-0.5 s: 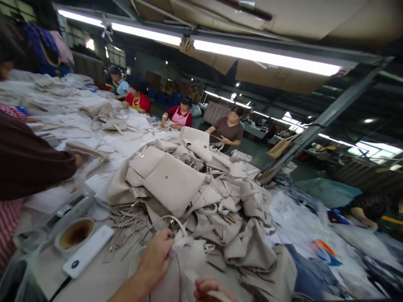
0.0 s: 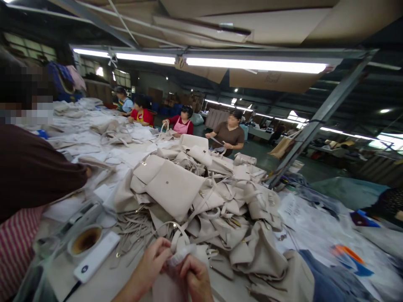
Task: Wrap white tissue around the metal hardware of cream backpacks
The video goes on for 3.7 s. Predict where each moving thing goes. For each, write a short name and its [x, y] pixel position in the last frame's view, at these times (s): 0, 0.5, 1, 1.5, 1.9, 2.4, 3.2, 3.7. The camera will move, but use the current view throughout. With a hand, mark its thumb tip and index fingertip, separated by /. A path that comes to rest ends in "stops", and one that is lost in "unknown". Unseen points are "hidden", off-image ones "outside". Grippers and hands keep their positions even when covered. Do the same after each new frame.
cream backpack with buckle strap and tag: [176, 275] [176, 283] [178, 295] [177, 301] [173, 296] [172, 291] [175, 294] [177, 288]
left hand: [170, 253]/[173, 251] [181, 254]/[183, 259] outside [179, 296]/[174, 289] outside [177, 301]/[174, 301] outside/[185, 291] [180, 301]/outside
right hand: [185, 277]/[180, 281] [182, 272]/[186, 279] outside outside outside/[177, 298] outside/[184, 291] outside/[188, 299] outside

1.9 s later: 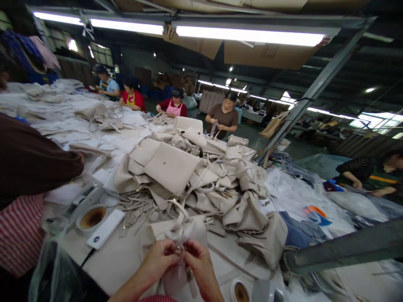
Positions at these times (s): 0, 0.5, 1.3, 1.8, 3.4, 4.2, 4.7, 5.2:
cream backpack with buckle strap and tag: [176, 247] [175, 245] [178, 246] [180, 242] [179, 239] [178, 229] stops
left hand: [179, 261]/[177, 259] [180, 252]/[178, 251] [184, 259]/[186, 244] [182, 251]/[180, 252] [185, 213]/[180, 216] [179, 203]/[180, 202] [174, 197]/[179, 201] [178, 200]/[180, 202]
right hand: [178, 252]/[180, 249] [184, 250]/[185, 244] [184, 257]/[189, 249] [189, 260]/[187, 252] [174, 271]/[182, 234] [241, 295]/[239, 297] [239, 289]/[236, 291] outside

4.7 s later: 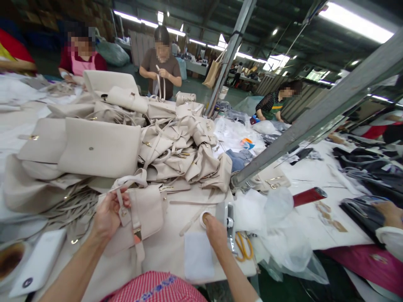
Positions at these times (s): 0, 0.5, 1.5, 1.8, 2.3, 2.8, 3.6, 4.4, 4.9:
cream backpack with buckle strap and tag: [136, 218] [137, 218] [133, 221] [128, 226] [127, 225] [120, 232] [122, 231] [120, 235] [118, 238]
white tissue sheet: [198, 255] [197, 255] [196, 257] [183, 241] [120, 245] [102, 255] [106, 255] [105, 262] [104, 267]
left hand: [114, 190]/[125, 190] [121, 191]/[127, 190] [121, 192]/[126, 191] [122, 204]/[124, 193] [113, 206]/[111, 224] [116, 215]/[117, 217] [92, 231]/[95, 241] unknown
right hand: [206, 221]/[205, 223] [200, 251]/[199, 242] [197, 249]/[202, 249] [185, 242]/[188, 235] [134, 234]/[139, 224] [125, 228]/[125, 221] [122, 239]/[121, 225] unknown

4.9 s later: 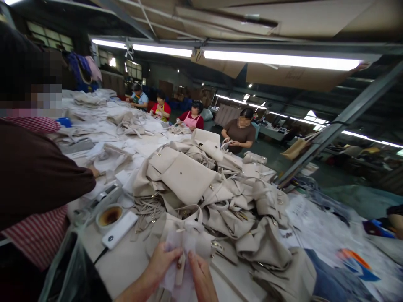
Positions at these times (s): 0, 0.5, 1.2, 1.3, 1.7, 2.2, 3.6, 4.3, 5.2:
white tissue sheet: [180, 265] [179, 270] [177, 264] [174, 265] [177, 267] [181, 265] [167, 268] [169, 266] [172, 265]
left hand: [184, 250]/[182, 252] [183, 255]/[182, 254] [184, 256]/[181, 262] [185, 258]/[183, 265] [183, 256]/[182, 258] [182, 255]/[180, 256] [176, 259]/[176, 261] [165, 266]/[177, 247] [177, 245]/[179, 252]
right hand: [190, 253]/[179, 261] [190, 261]/[180, 260] [190, 253]/[179, 263] [191, 256]/[180, 257] [183, 255]/[178, 250] [186, 266]/[182, 262] [173, 246]/[173, 248] [178, 236]/[177, 247] [179, 241]/[178, 236]

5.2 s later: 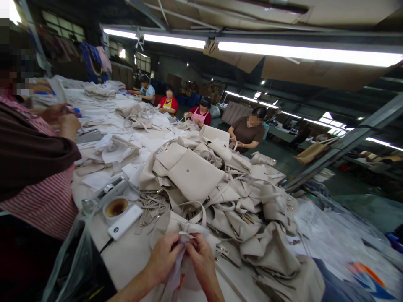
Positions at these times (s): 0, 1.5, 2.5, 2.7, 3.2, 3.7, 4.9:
cream backpack with buckle strap and tag: [185, 250] [188, 251] [183, 251] [183, 251] [184, 250] [188, 250] [190, 241]
white tissue sheet: [177, 263] [191, 260] [174, 266] [174, 267] [173, 268] [179, 258] [176, 240]
left hand: [183, 244]/[184, 251] [193, 235]/[189, 235] [181, 242]/[177, 248] [183, 243]/[177, 248] [185, 246]/[177, 251] [186, 244]/[180, 242] [183, 228]/[182, 224]
right hand: [185, 240]/[184, 234] [189, 273]/[197, 267] [184, 239]/[187, 246] [185, 241]/[192, 250] [181, 243]/[182, 245] [182, 239]/[187, 234] unknown

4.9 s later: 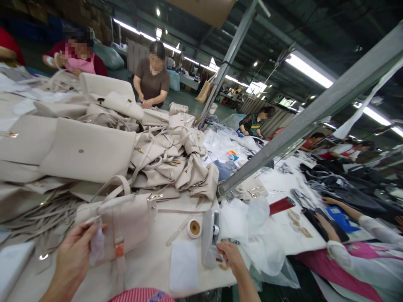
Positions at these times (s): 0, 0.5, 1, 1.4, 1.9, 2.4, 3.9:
cream backpack with buckle strap and tag: [118, 228] [117, 230] [108, 243] [102, 248] [103, 246] [103, 247] [99, 250]
white tissue sheet: [96, 243] [100, 242] [93, 259] [89, 265] [90, 262] [86, 279] [82, 285]
small piece of clear tape: hidden hidden [129, 251] [91, 243] [93, 240] hidden hidden
left hand: [102, 224]/[97, 223] [100, 225]/[96, 227] [89, 244]/[96, 245] [89, 252]/[98, 249] [86, 253]/[93, 245] [84, 249]/[77, 254] [93, 248]/[91, 254]

